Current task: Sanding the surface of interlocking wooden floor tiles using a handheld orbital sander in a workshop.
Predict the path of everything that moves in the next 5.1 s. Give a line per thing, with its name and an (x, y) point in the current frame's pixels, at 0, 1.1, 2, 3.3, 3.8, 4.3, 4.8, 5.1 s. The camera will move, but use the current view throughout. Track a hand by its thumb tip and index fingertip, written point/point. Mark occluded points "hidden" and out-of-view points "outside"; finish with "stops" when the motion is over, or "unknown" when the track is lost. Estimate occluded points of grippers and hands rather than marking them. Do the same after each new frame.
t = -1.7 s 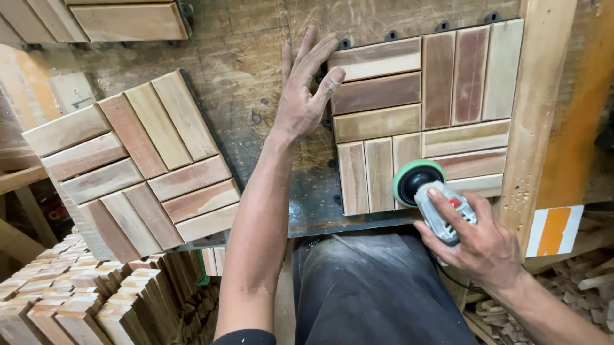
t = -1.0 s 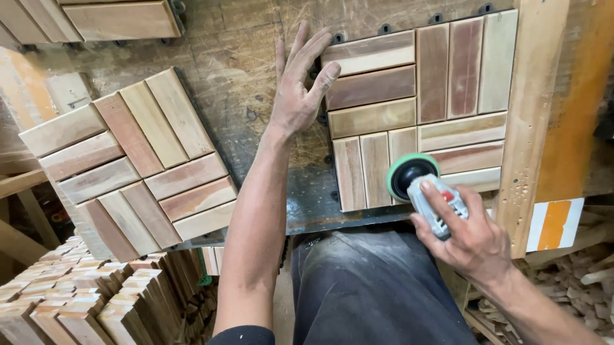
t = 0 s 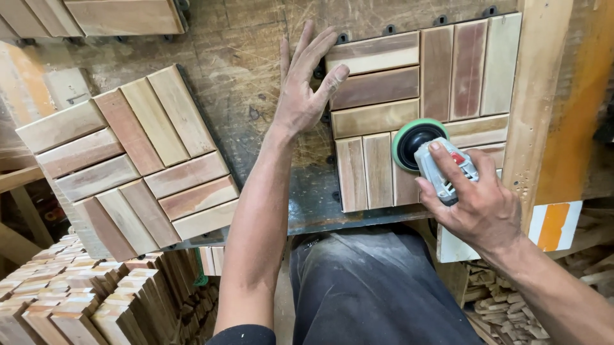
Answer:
handheld sander with green pad: (442, 168) (409, 195) (392, 209) (378, 166) (372, 209) (396, 138) (513, 119) (458, 120)
left hand: (344, 70)/(339, 35) (351, 76)/(343, 37) (399, 74)/(418, 45) (403, 51)/(416, 44) (405, 51)/(414, 39) (393, 29)/(406, 20) (363, 50)/(370, 26) (331, 59)/(341, 36)
right hand: (421, 182)/(436, 145) (388, 215)/(391, 181) (380, 233)/(371, 200) (368, 187)/(358, 154) (361, 235)/(351, 201) (376, 156)/(381, 115) (489, 116)/(531, 71) (432, 122)/(460, 79)

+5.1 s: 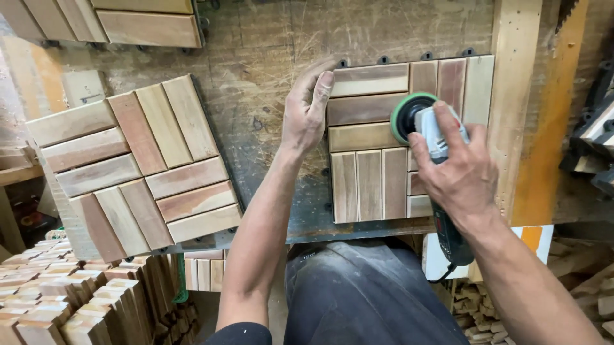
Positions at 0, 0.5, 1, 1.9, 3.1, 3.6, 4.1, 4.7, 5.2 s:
handheld sander with green pad: (437, 139) (357, 117) (461, 111) (467, 158) (453, 69) (388, 71) (368, 75) (420, 70) (489, 66)
left hand: (329, 77)/(338, 60) (300, 100)/(300, 77) (383, 122)/(359, 81) (398, 145)/(382, 92) (398, 122)/(364, 78) (358, 125)/(315, 89) (371, 144)/(314, 102) (387, 125)/(345, 78) (409, 125)/(387, 68)
right hand: (415, 139)/(439, 104) (331, 136)/(348, 88) (438, 107)/(471, 67) (438, 170)/(471, 127) (423, 71)/(454, 25) (363, 83)/(385, 31) (343, 93)/(360, 42) (394, 82)/(421, 33) (461, 64)/(500, 20)

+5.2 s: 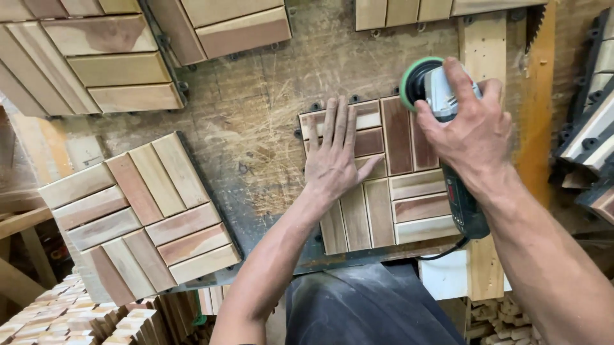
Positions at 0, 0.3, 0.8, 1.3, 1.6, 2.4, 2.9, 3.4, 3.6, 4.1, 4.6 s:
handheld sander with green pad: (446, 102) (490, 110) (470, 188) (426, 96) (359, 110) (429, 120) (479, 177) (409, 201) (458, 196) (467, 227) (417, 238)
left hand: (384, 156)/(354, 107) (402, 156)/(394, 99) (409, 147)/(407, 96) (373, 169)/(341, 129) (341, 164)/(304, 135) (359, 163)/(326, 127) (408, 138)/(405, 91) (414, 112)/(426, 83) stops
right hand: (419, 102)/(451, 59) (466, 109)/(497, 70) (443, 204)/(472, 163) (401, 108)/(425, 62) (341, 127)/(349, 81) (404, 128)/(428, 78) (455, 177)/(490, 138) (384, 215)/(406, 180) (432, 205)/(462, 168) (440, 232)/(479, 203) (390, 250)/(416, 220)

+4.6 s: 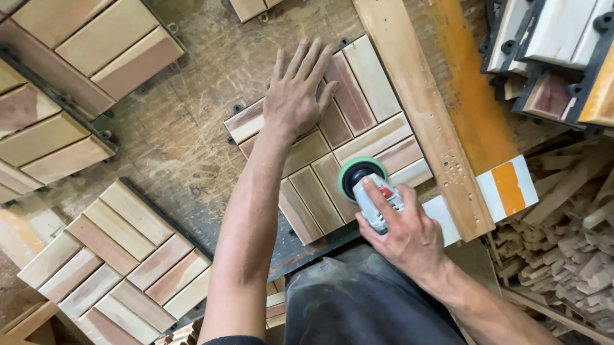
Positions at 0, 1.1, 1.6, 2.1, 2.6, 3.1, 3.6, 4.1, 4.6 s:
handheld sander with green pad: (376, 200) (429, 206) (390, 217) (328, 237) (419, 194) (420, 200) (443, 190) (484, 208) (393, 209)
left hand: (337, 83)/(331, 47) (358, 109)/(352, 64) (368, 133)/(372, 94) (363, 133)/(371, 102) (364, 138)/(371, 105) (365, 140)/(370, 105) (368, 142)/(369, 102) (361, 139)/(361, 101) (364, 137)/(364, 102)
right hand: (358, 221)/(367, 183) (407, 223)/(428, 186) (368, 236)/(384, 202) (316, 257)/(313, 226) (400, 208)/(421, 169) (395, 212)/(420, 176) (418, 197)/(450, 156) (465, 210)/(506, 175) (373, 228)/(386, 192)

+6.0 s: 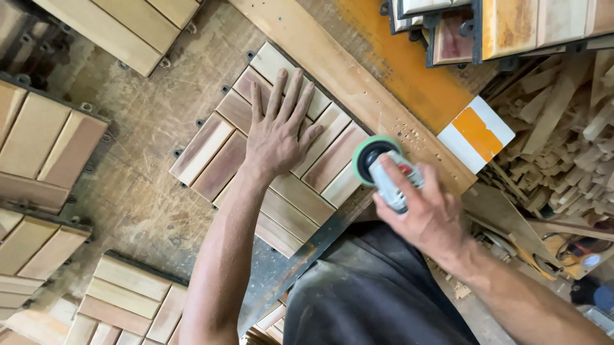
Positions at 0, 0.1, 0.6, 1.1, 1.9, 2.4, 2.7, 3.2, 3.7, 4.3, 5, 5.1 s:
handheld sander with green pad: (393, 179) (366, 203) (393, 172) (397, 151) (381, 153) (378, 157) (347, 182) (342, 194) (306, 171) (336, 117) (262, 96) (269, 120)
left hand: (325, 128)/(315, 84) (324, 127)/(314, 84) (325, 127)/(315, 83) (325, 126)/(314, 84) (316, 125)/(312, 85) (308, 125)/(306, 95) (259, 130)/(258, 104) (241, 140)/(238, 117) (248, 142)/(236, 120) (255, 144)/(240, 121) (251, 170)/(226, 147) (250, 170)/(226, 148)
right hand: (377, 200)/(384, 164) (355, 224)/(351, 193) (375, 194)/(380, 157) (382, 174)/(389, 130) (367, 173)/(372, 129) (363, 181)/(366, 132) (338, 205)/(354, 162) (337, 217)/(346, 169) (300, 196)/(295, 152) (319, 141)/(326, 87) (245, 115)/(241, 57) (262, 142)/(249, 91)

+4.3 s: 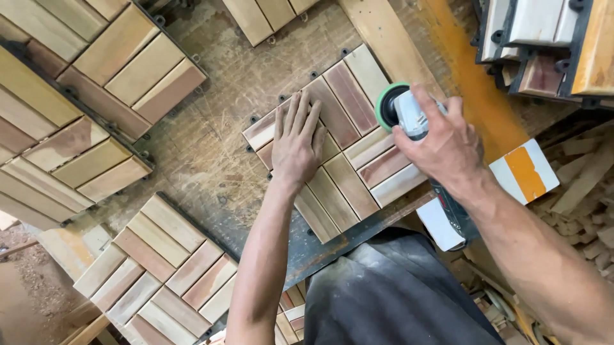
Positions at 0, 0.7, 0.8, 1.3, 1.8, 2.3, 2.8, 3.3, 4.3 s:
handheld sander with green pad: (415, 117) (357, 82) (356, 104) (389, 133) (322, 92) (265, 132) (363, 74) (414, 110) (342, 104)
left hand: (325, 127)/(320, 103) (313, 150)/(301, 122) (311, 150)/(300, 123) (325, 150)/(301, 125) (376, 210)/(355, 168) (373, 215)/(354, 189) (337, 143)/(308, 113) (348, 88)/(348, 56) (291, 103)/(282, 84)
right hand: (393, 134)/(413, 89) (338, 95)/(349, 46) (342, 122)/(346, 76) (376, 151)/(381, 105) (305, 106)/(310, 59) (256, 155)/(247, 112) (343, 84)/(354, 38) (396, 127)/(413, 83) (334, 129)/(329, 82)

